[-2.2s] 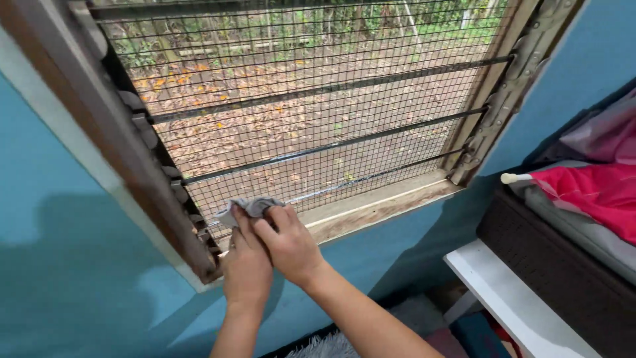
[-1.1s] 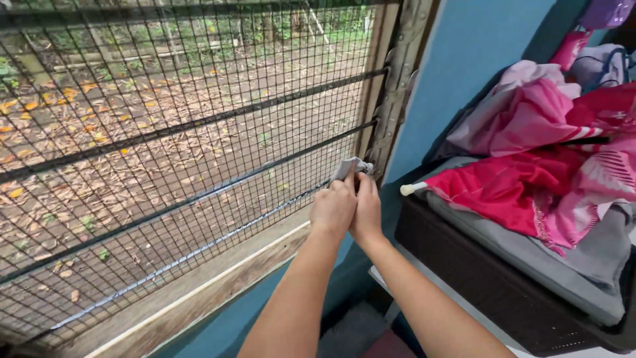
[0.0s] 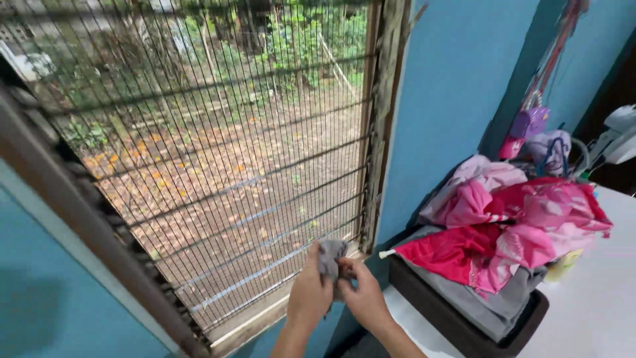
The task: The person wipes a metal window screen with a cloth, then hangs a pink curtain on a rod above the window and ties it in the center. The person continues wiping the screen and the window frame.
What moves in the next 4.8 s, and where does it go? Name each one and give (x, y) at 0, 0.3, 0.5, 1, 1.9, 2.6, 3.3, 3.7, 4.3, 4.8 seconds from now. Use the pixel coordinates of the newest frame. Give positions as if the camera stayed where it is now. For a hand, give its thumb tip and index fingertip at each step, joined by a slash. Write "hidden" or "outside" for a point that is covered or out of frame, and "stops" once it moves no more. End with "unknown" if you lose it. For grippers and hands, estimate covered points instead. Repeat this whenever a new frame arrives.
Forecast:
grey cleaning cloth: (331, 259) (328, 292) (327, 314) (327, 323) outside outside outside outside stops
left hand: (326, 277)/(311, 242) (324, 319)/(309, 287) (324, 345)/(309, 307) (318, 355)/(307, 329) outside/(408, 357) outside outside/(586, 345) (556, 351)/(550, 316) (490, 328)/(481, 292) (514, 257)/(507, 230)
right hand: (342, 283)/(341, 264) (329, 310)/(338, 292) (326, 334)/(328, 314) outside/(330, 335) outside outside outside (572, 349)/(567, 320) (499, 333)/(493, 296) (515, 266)/(516, 240)

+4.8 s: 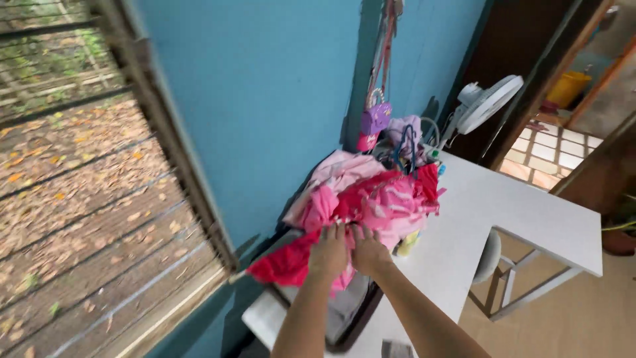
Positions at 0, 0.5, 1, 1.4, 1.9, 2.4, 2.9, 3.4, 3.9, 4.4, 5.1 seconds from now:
pink patterned curtain: (356, 221) (374, 206) (366, 189) (339, 204) (339, 219) (321, 234) (319, 243) (317, 248) (310, 249) (305, 252) (307, 240)
left hand: (345, 249)/(340, 223) (390, 210)/(386, 193) (343, 112)/(341, 110) (325, 154)/(310, 126) (311, 215)/(303, 205) (285, 230)/(299, 216) (277, 242)/(287, 221) (277, 259)/(283, 217) (275, 269)/(272, 247) (283, 276)/(284, 264) (291, 273)/(290, 263)
right hand: (355, 254)/(358, 228) (401, 222)/(396, 197) (391, 202)/(417, 179) (370, 175)/(369, 158) (336, 191)/(326, 174) (333, 221)/(324, 207) (329, 225)/(324, 220) (344, 224)/(333, 219) (344, 229)/(323, 218) (344, 231)/(332, 224) (358, 240)/(346, 226)

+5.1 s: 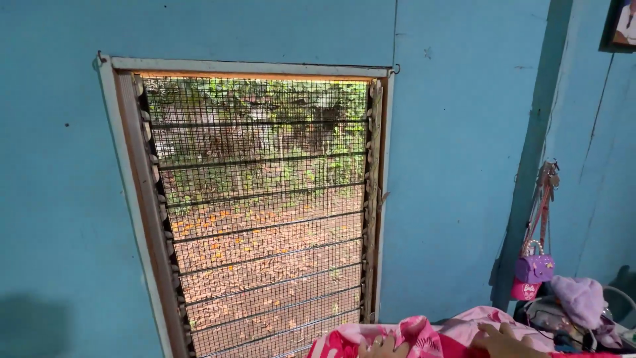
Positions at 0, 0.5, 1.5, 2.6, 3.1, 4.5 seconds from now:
pink patterned curtain: (422, 341) (418, 320) (431, 300) (430, 281) (427, 291) (337, 226)
white curtain rod: hidden hidden hidden hidden (439, 215) (314, 142)
left hand: (406, 354)/(405, 346) (359, 313)/(358, 285) (330, 234)/(322, 217) (345, 178)/(340, 165) (366, 204)/(368, 201) (293, 150)/(278, 141)
right hand: outside/(468, 340) (473, 314)/(469, 300) (485, 246)/(478, 228) (484, 221)/(477, 204) (458, 230)/(448, 212) (379, 149)/(380, 126)

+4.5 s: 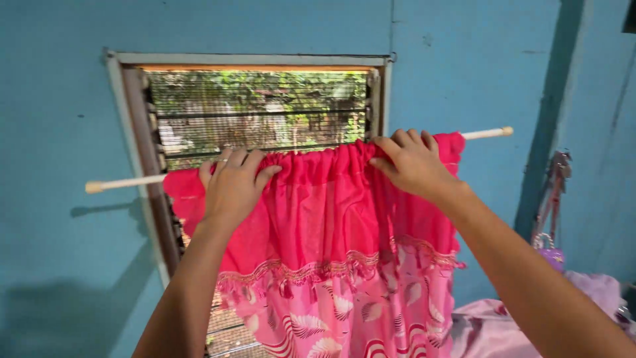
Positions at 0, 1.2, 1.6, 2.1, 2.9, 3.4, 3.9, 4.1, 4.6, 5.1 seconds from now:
pink patterned curtain: (328, 254) (311, 150) (310, 148) (299, 156) (298, 152) (285, 155) (284, 162) (275, 168) (261, 164) (256, 178)
white curtain rod: (300, 159) (305, 50) (305, 51) (288, 54) (262, 50) (247, 48) (239, 55) stops
left hand: (276, 168)/(259, 159) (195, 56)/(197, 33) (192, 54)/(192, 33) (180, 56)/(177, 39) (193, 73)/(208, 41) (206, 97)/(194, 57) (268, 184)/(231, 176) (228, 207)/(232, 202) (297, 248)/(299, 243) (255, 214)/(260, 211)
right hand: (374, 164)/(374, 138) (336, 62)/(340, 51) (328, 59)/(333, 52) (338, 62)/(340, 52) (341, 55)/(336, 41) (341, 80)/(339, 46) (329, 176)/(355, 157) (308, 203)/(332, 188) (287, 225)/(287, 205) (309, 256)/(326, 243)

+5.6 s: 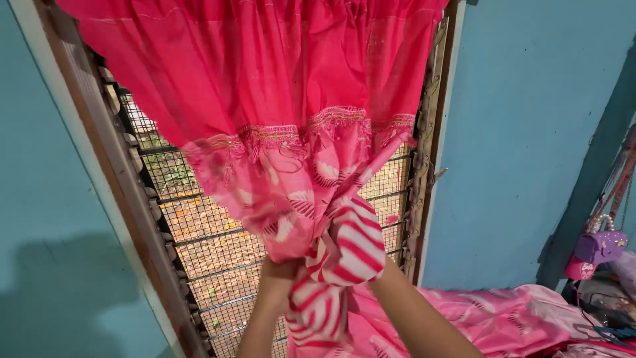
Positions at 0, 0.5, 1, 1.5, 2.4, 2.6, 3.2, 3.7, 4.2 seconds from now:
pink patterned curtain: (303, 174) (286, 177) (298, 171) (303, 169) (305, 163) (302, 155) (312, 142) (328, 155) (297, 142)
left hand: (297, 249)/(300, 242) (269, 210)/(271, 208) (303, 253)/(280, 226) (240, 249)/(204, 231) (201, 223)/(146, 212) (186, 193)/(113, 175) (139, 120)/(105, 55) (270, 228)/(211, 211) (320, 241)/(306, 218)
right hand: (321, 251)/(315, 227) (320, 251)/(318, 227) (356, 253)/(347, 254) (402, 223)/(395, 227) (435, 188)/(448, 169) (436, 160)/(449, 145) (457, 83)/(458, 50) (432, 165)/(475, 140) (341, 205)/(333, 199)

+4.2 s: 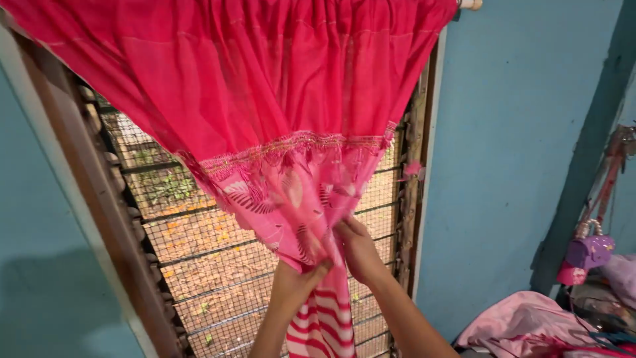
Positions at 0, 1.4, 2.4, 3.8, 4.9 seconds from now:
pink patterned curtain: (293, 159) (286, 161) (271, 154) (251, 145) (243, 139)
left hand: (320, 261)/(304, 237) (316, 271)/(315, 261) (320, 235)/(310, 215) (287, 201)/(285, 195) (272, 171)/(273, 167)
right hand: (340, 222)/(331, 216) (383, 218)/(371, 211) (291, 220)/(303, 186) (282, 209)/(276, 200) (308, 172)/(299, 168)

